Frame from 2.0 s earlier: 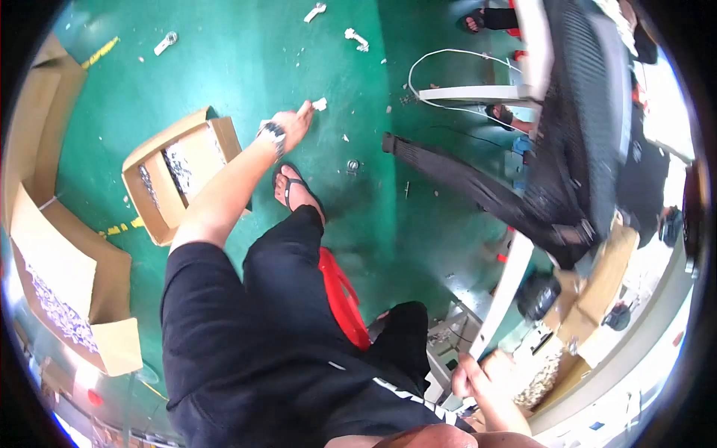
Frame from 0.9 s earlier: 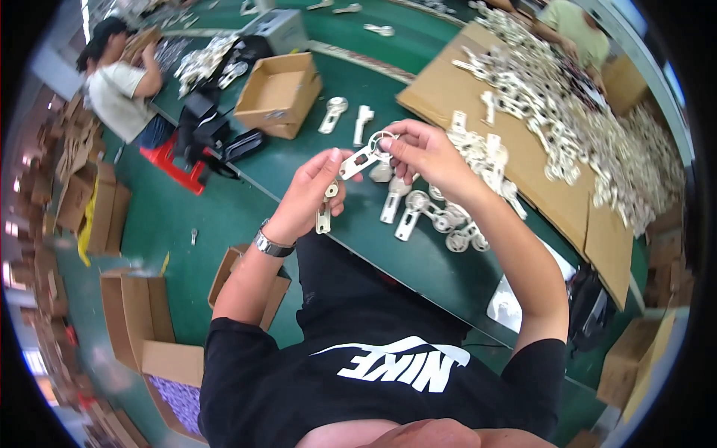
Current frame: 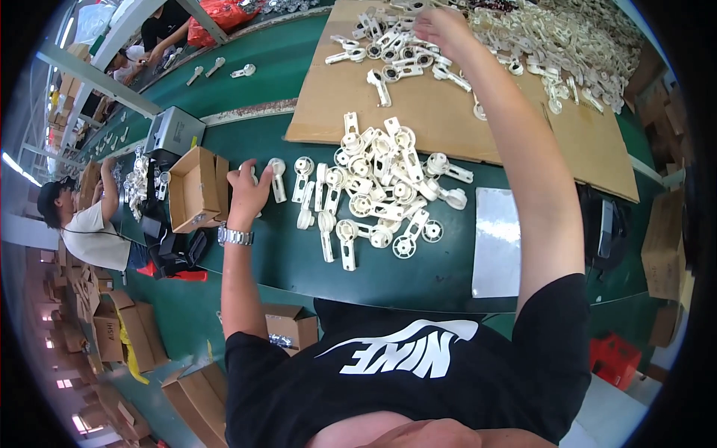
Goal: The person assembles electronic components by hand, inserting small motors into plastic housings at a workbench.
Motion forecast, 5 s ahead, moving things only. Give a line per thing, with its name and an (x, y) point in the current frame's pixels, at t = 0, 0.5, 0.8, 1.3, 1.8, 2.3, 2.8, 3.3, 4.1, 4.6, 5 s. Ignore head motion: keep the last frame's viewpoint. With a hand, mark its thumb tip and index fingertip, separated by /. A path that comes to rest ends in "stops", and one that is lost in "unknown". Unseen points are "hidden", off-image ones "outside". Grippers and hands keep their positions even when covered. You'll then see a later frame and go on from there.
pile of white plastic housings: (379, 188) (371, 187) (356, 189) (344, 194) (336, 197) (335, 192) (341, 191) (337, 202) (301, 195) (303, 204) (307, 197)
white plastic housing: hidden hidden hidden hidden hidden hidden hidden hidden (425, 180) (423, 179) (399, 176)
left hand: (270, 171)/(253, 161) (254, 186)/(240, 166) (264, 207)/(246, 189) (268, 205)/(262, 189) (332, 269)/(289, 220) (322, 246)/(293, 210) (308, 223)/(278, 192) (311, 220)/(278, 193) (379, 295)/(375, 257) (321, 262)/(310, 226) (380, 267)/(384, 237)
right hand: (416, 10)/(416, 12) (422, 213)/(437, 154) (388, 217)/(416, 160) (399, 203)/(426, 157) (373, 222)/(409, 183) (388, 240)/(396, 205) (338, 139)/(348, 106) (356, 177)/(366, 163) (353, 224)/(370, 174) (432, 206)/(432, 171) (414, 202)/(415, 175)

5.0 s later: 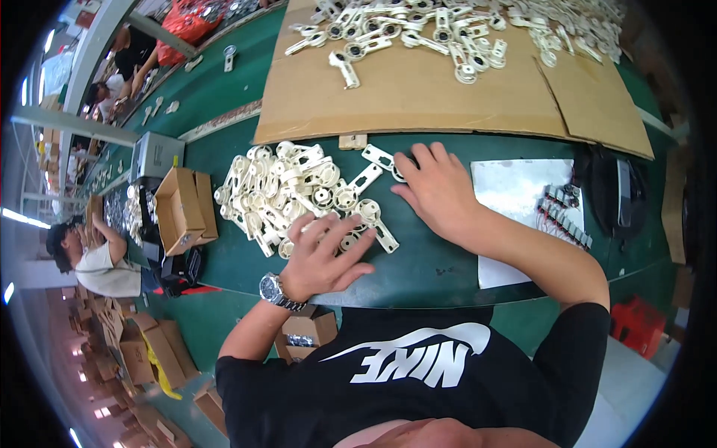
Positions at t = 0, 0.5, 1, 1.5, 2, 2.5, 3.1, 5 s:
pile of white plastic housings: (289, 196) (273, 195) stops
white plastic housing: (384, 161) (409, 153) (407, 153) (413, 150) (393, 149) (393, 150) (368, 132) (383, 145)
small wired motor: hidden hidden hidden hidden hidden (572, 184) (432, 139) (405, 143)
left hand: (372, 265)/(372, 233) (281, 104)/(262, 119) (275, 110)/(253, 115) (408, 154)/(413, 137) (398, 157)/(402, 140) (397, 156)/(400, 141) (358, 132)/(379, 122) (393, 157)/(383, 133)
right hand: (405, 188)/(402, 158) (425, 172)/(424, 151) (423, 174)/(424, 149) (438, 150)/(423, 162) (590, 184)/(587, 181) (559, 185)/(565, 181) (423, 143)/(429, 137) (412, 157)/(407, 143)

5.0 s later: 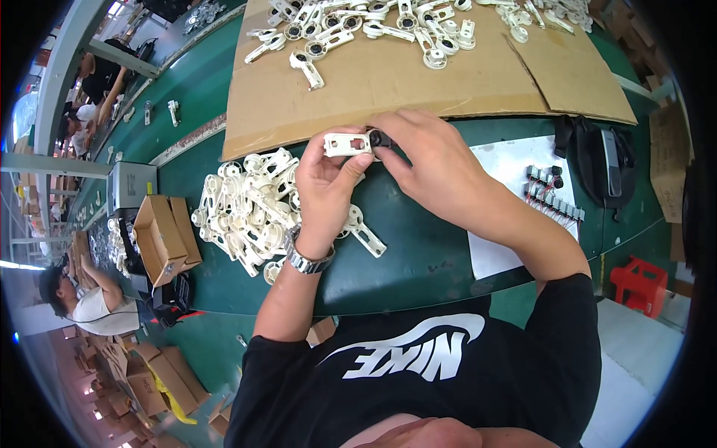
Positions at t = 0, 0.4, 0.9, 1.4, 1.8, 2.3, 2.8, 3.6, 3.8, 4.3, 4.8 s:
white plastic housing: (356, 143) (354, 144) (341, 146) (344, 149) (340, 144) (345, 150) (365, 61) hidden hidden hidden hidden
small wired motor: (380, 139) (379, 138) (368, 145) (372, 153) (369, 146) (371, 151) (384, 62) hidden hidden hidden hidden
white plastic housing: (364, 232) (364, 232) (364, 232) (364, 232) (364, 232) (364, 232) (368, 238) (361, 140) (362, 138) stops
small wired motor: hidden hidden hidden hidden hidden hidden hidden (528, 174) (534, 172) (540, 170) (556, 127)
left hand: (368, 154)/(355, 131) (364, 154)/(349, 128) (344, 154)/(334, 130) (352, 160)/(343, 133) (338, 153)/(331, 127) (355, 162)/(339, 134) (351, 238)/(373, 219) (368, 148)/(365, 135) (366, 138)/(362, 130) (350, 129)/(346, 118) (352, 130)/(348, 110)
right hand: (388, 152)/(381, 138) (388, 152)/(382, 138) (368, 149)/(366, 118) (365, 150)/(350, 144) (366, 159)/(355, 142) (365, 148)/(343, 144) (379, 56)/(389, 72) (482, 110)/(482, 108) (553, 174)/(541, 163) (538, 176)/(542, 161) (544, 114)/(550, 120)

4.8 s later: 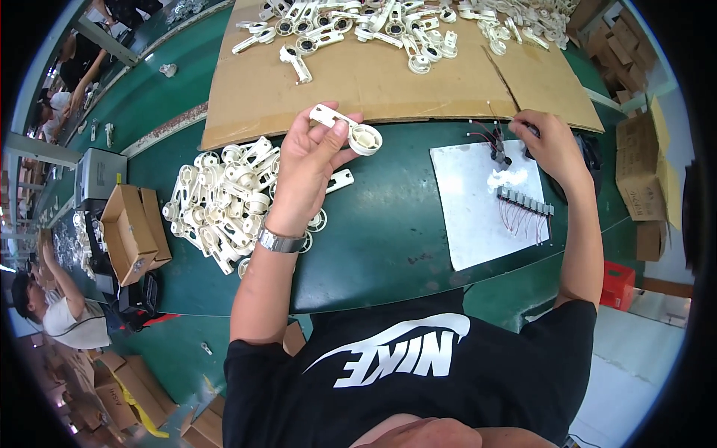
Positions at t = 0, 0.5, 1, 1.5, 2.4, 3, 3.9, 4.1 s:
white plastic housing: (346, 129) (342, 125) (365, 141) (347, 127) (336, 122) (334, 123) (343, 125) (339, 119)
small wired motor: (530, 130) (495, 129) (447, 130) (384, 136) (362, 133) (367, 132) (368, 130) (364, 126)
left hand: (341, 123)/(335, 105) (339, 127)/(326, 92) (367, 150)/(356, 104) (347, 133)/(333, 101) (343, 131)/(326, 103) (346, 131)/(328, 108) (350, 133)/(329, 99) (341, 127)/(326, 96)
right hand: (518, 119)/(524, 124) (372, 161)/(393, 173) (383, 184)/(413, 194) (384, 152)/(375, 126) (371, 143)/(362, 123) (372, 144)/(371, 127) (369, 137)/(358, 118) (369, 133)/(350, 111)

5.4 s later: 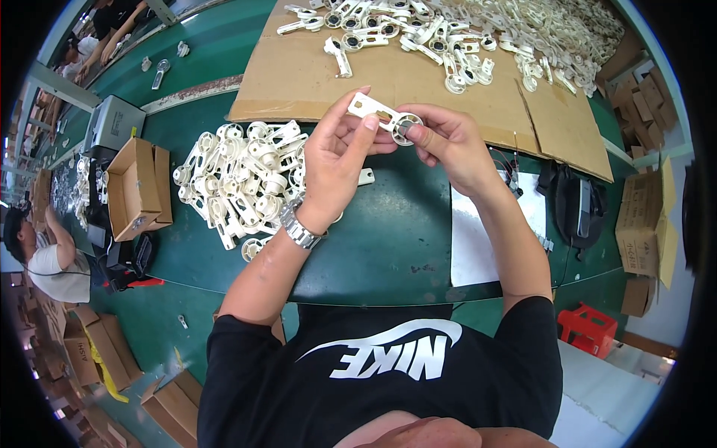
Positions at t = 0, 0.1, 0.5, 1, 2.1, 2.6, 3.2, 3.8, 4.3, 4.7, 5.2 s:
white plastic housing: (385, 118) (385, 115) (389, 121) (390, 119) (428, 53) (422, 58) stops
small wired motor: (407, 128) (407, 124) (409, 128) (412, 127) (445, 63) (435, 62) stops
white plastic housing: (362, 177) (362, 177) (362, 177) (362, 177) (362, 176) (354, 120) (368, 118) (368, 116) (386, 126) (387, 124) (394, 133)
small wired motor: hidden hidden hidden hidden hidden (516, 168) (487, 155) (437, 135) (416, 140) (409, 135) (413, 143)
left hand: (374, 119)/(366, 87) (374, 120)/(365, 88) (380, 125)/(371, 93) (379, 124)/(369, 92) (353, 183)/(353, 166) (356, 121)/(350, 120) (349, 104)/(359, 104) (346, 106)/(355, 100) (372, 123)/(377, 113) (369, 120)/(373, 110) (385, 133)/(384, 120)
right hand: (404, 128)/(394, 114) (406, 124)/(393, 112) (403, 124)/(393, 113) (406, 118)/(392, 115) (444, 57)/(438, 60) (523, 172)/(525, 163) (477, 169)/(488, 149) (430, 150)/(438, 133) (412, 156)/(416, 135) (409, 147)/(411, 130) (405, 149)/(390, 124)

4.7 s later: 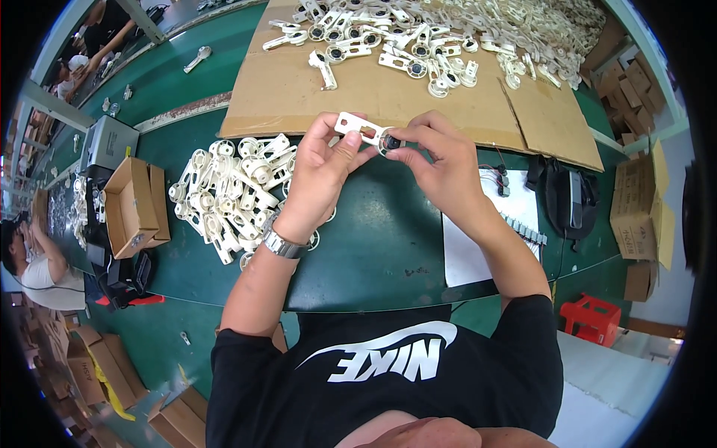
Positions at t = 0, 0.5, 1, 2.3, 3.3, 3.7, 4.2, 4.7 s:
white plastic housing: hidden hidden hidden (341, 156) (358, 141) (352, 126) (344, 157) (355, 166)
small wired motor: hidden hidden hidden (505, 190) (415, 138) (412, 132) (402, 161) (407, 158)
left hand: (352, 131)/(356, 120) (368, 142)/(367, 130) (364, 141)/(365, 127) (346, 149)/(331, 155) (353, 143)/(354, 120) (339, 134)/(341, 119) (337, 147)/(332, 126) (335, 167)/(338, 158)
right hand: (393, 154)/(394, 138) (390, 157)/(374, 133) (389, 149)/(377, 133) (514, 198)/(510, 189) (419, 138)/(410, 121) (402, 138)/(402, 120) (403, 167)/(400, 158) (405, 164)/(404, 153)

